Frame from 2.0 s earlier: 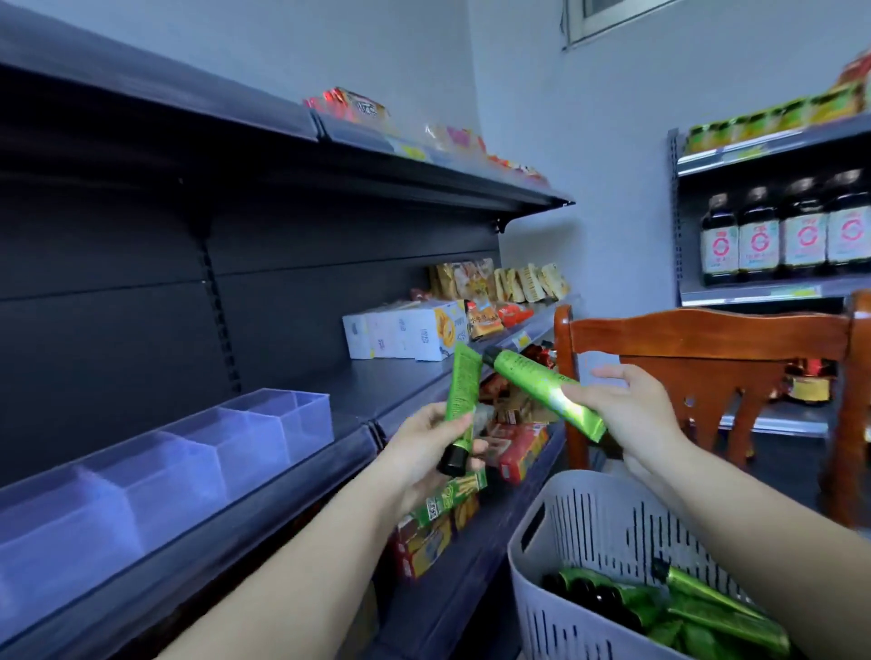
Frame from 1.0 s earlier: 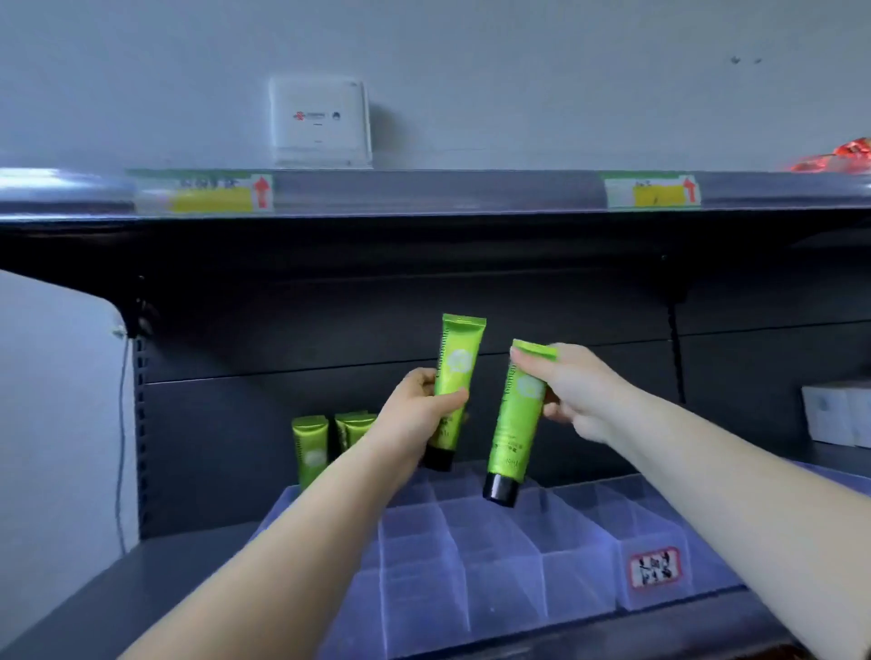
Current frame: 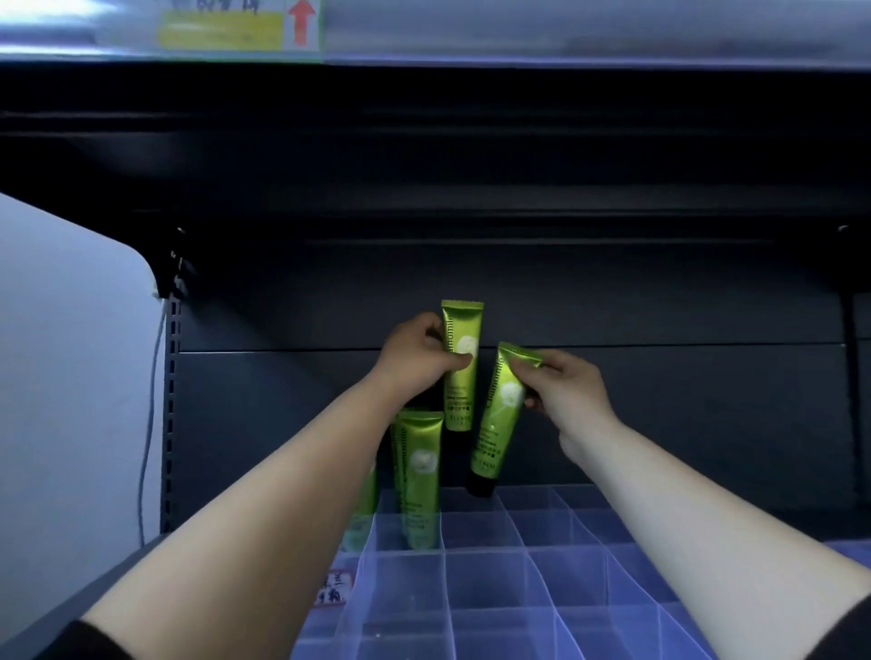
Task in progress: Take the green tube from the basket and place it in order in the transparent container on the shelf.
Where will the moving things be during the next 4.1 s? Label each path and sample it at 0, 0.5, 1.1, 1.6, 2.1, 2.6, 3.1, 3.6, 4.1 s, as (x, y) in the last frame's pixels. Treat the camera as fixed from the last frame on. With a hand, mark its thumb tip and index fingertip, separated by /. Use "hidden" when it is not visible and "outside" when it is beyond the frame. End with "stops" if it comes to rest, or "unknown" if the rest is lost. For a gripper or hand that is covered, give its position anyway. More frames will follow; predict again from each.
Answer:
green tube with black cap: (461, 370) (466, 421) (468, 440) (465, 458) hidden hidden hidden hidden hidden
green tube with black cap: (501, 418) (498, 446) (498, 439) (484, 475) (476, 474) (483, 471) stops
left hand: (473, 358)/(455, 341) (477, 389)/(467, 378) (467, 400)/(466, 388) (454, 406)/(474, 411) (453, 386)/(461, 389) (452, 336)/(457, 350) outside unknown
right hand: (507, 359)/(509, 359) (501, 391)/(504, 386) (507, 380)/(504, 379) (485, 417)/(493, 414) (485, 412)/(476, 413) (534, 335)/(533, 348) outside unknown

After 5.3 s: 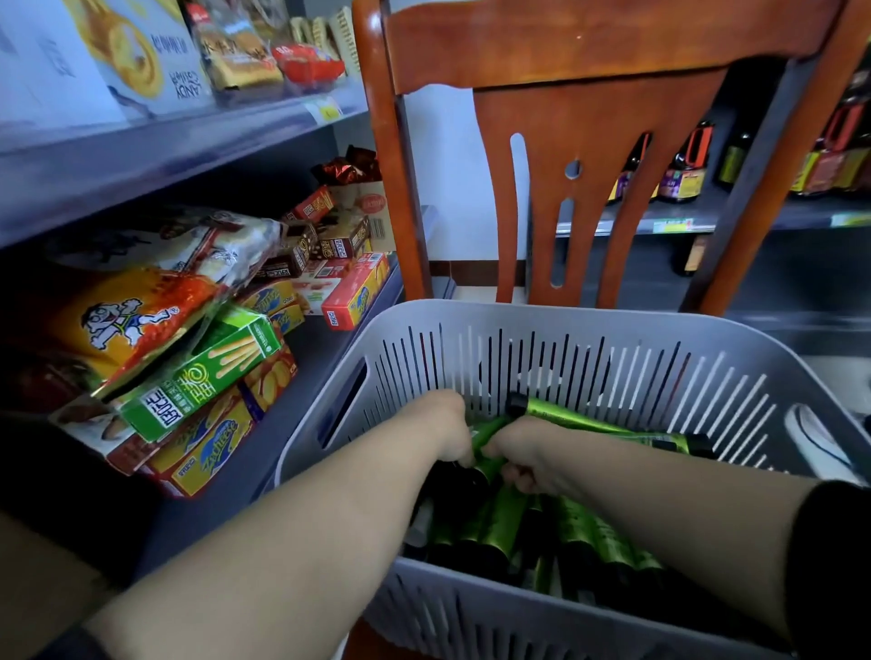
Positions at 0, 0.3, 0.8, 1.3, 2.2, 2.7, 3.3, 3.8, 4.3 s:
green tube with black cap: (479, 444) (472, 437) (444, 406) (184, 107) hidden hidden hidden hidden hidden
green tube with black cap: hidden (486, 463) (472, 425) (274, 133) hidden hidden hidden hidden hidden
left hand: (470, 459)/(450, 437) (465, 449)/(443, 430) (446, 416)/(433, 424) (197, 267)/(207, 185) unknown
right hand: (489, 452)/(490, 451) (482, 454)/(485, 455) (466, 427)/(477, 426) (230, 131)/(216, 124) unknown

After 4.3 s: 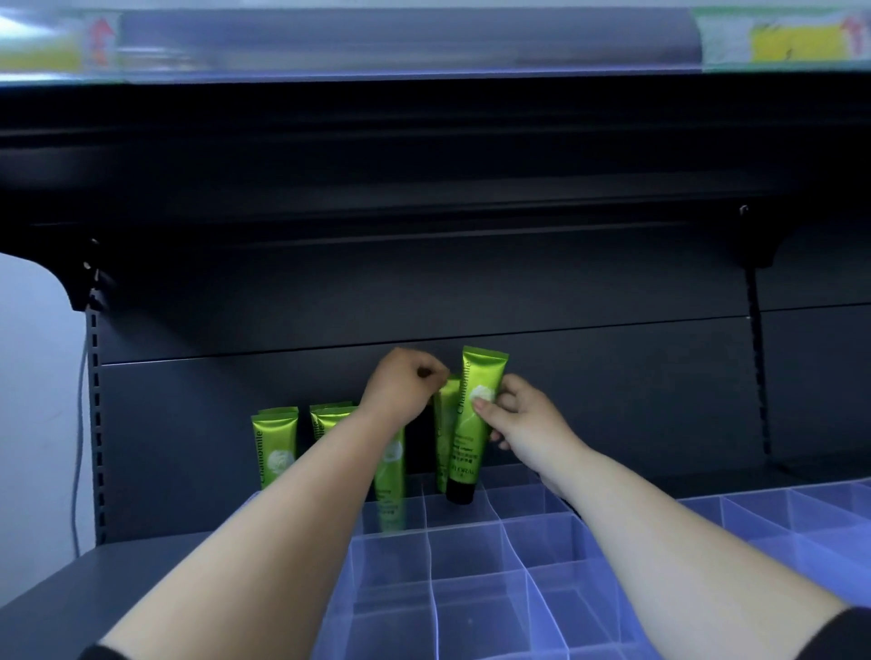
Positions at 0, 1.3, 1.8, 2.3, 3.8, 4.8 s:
green tube with black cap: (446, 435) (433, 456) (430, 452) (430, 448) hidden hidden
green tube with black cap: (472, 423) (454, 459) stops
left hand: (444, 373)/(450, 377) (414, 392)/(434, 392) (407, 397)/(429, 385) (404, 387)/(431, 379) outside unknown
right hand: (471, 398)/(471, 392) (454, 439)/(458, 443) (452, 431)/(456, 436) (443, 441)/(447, 444) outside unknown

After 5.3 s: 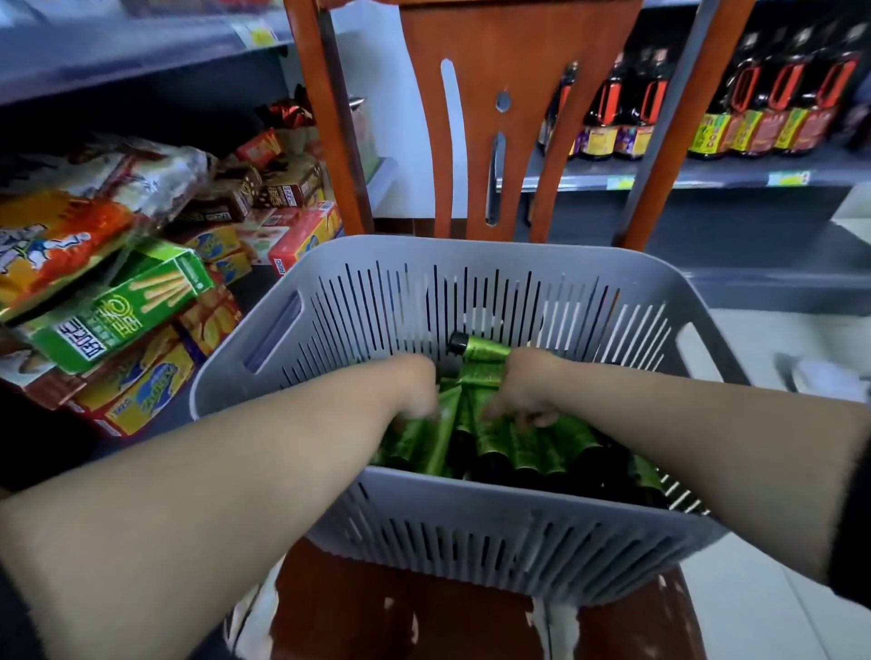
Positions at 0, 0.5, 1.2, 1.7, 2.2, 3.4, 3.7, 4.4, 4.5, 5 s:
green tube with black cap: (441, 429) (442, 431) (446, 416) (391, 349) hidden hidden hidden hidden hidden hidden
green tube with black cap: (490, 433) (485, 435) (493, 428) (462, 326) hidden hidden hidden hidden hidden hidden
left hand: (439, 409)/(420, 407) (436, 428)/(429, 421) (461, 412)/(430, 412) (407, 324)/(398, 318) outside unknown
right hand: (480, 415)/(511, 405) (469, 430)/(497, 429) (472, 414)/(492, 418) (456, 328)/(462, 328) outside unknown

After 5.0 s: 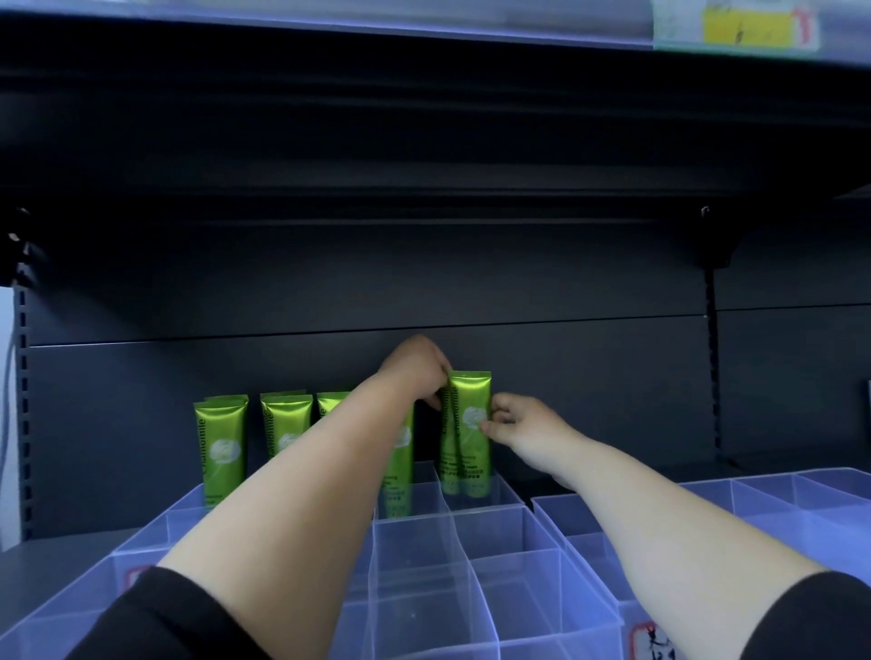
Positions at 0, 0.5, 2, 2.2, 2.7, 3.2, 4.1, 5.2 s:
green tube with black cap: (472, 434) (473, 424) (457, 448) stops
left hand: (441, 392)/(454, 386) (443, 380)/(447, 380) (471, 296)/(481, 315) (600, 345)/(602, 364) outside unknown
right hand: (476, 423)/(470, 418) (482, 418)/(468, 408) (623, 329)/(630, 342) (752, 365)/(763, 381) outside unknown

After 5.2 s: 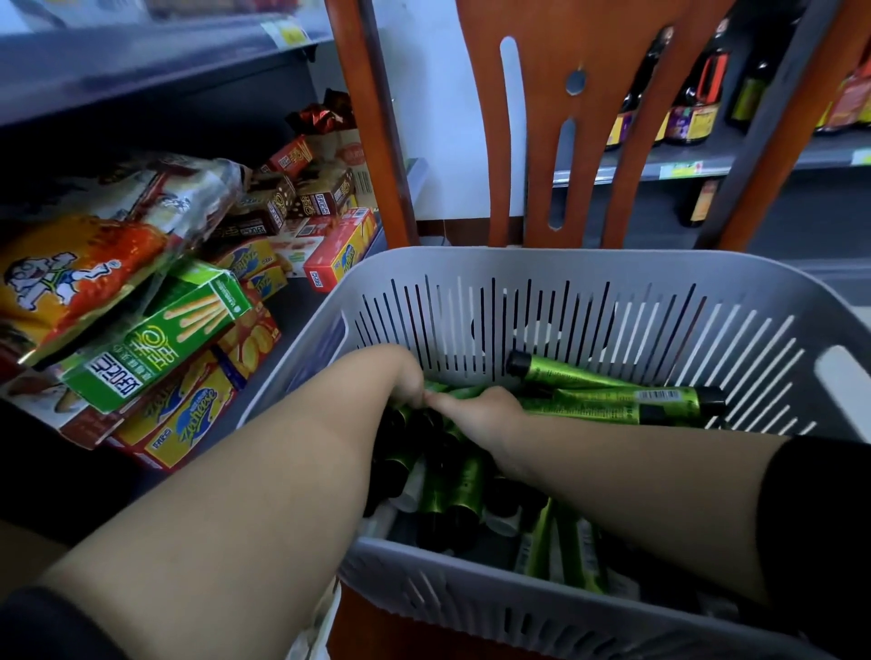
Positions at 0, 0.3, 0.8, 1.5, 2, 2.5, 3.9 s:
green tube with black cap: hidden (413, 409) (410, 344) hidden hidden hidden hidden
green tube with black cap: hidden (441, 416) (437, 370) hidden hidden hidden hidden
left hand: (421, 397)/(399, 397) (422, 408)/(397, 400) (419, 374)/(404, 340) unknown
right hand: (421, 385)/(452, 405) (428, 405)/(451, 415) (418, 382)/(440, 381) unknown

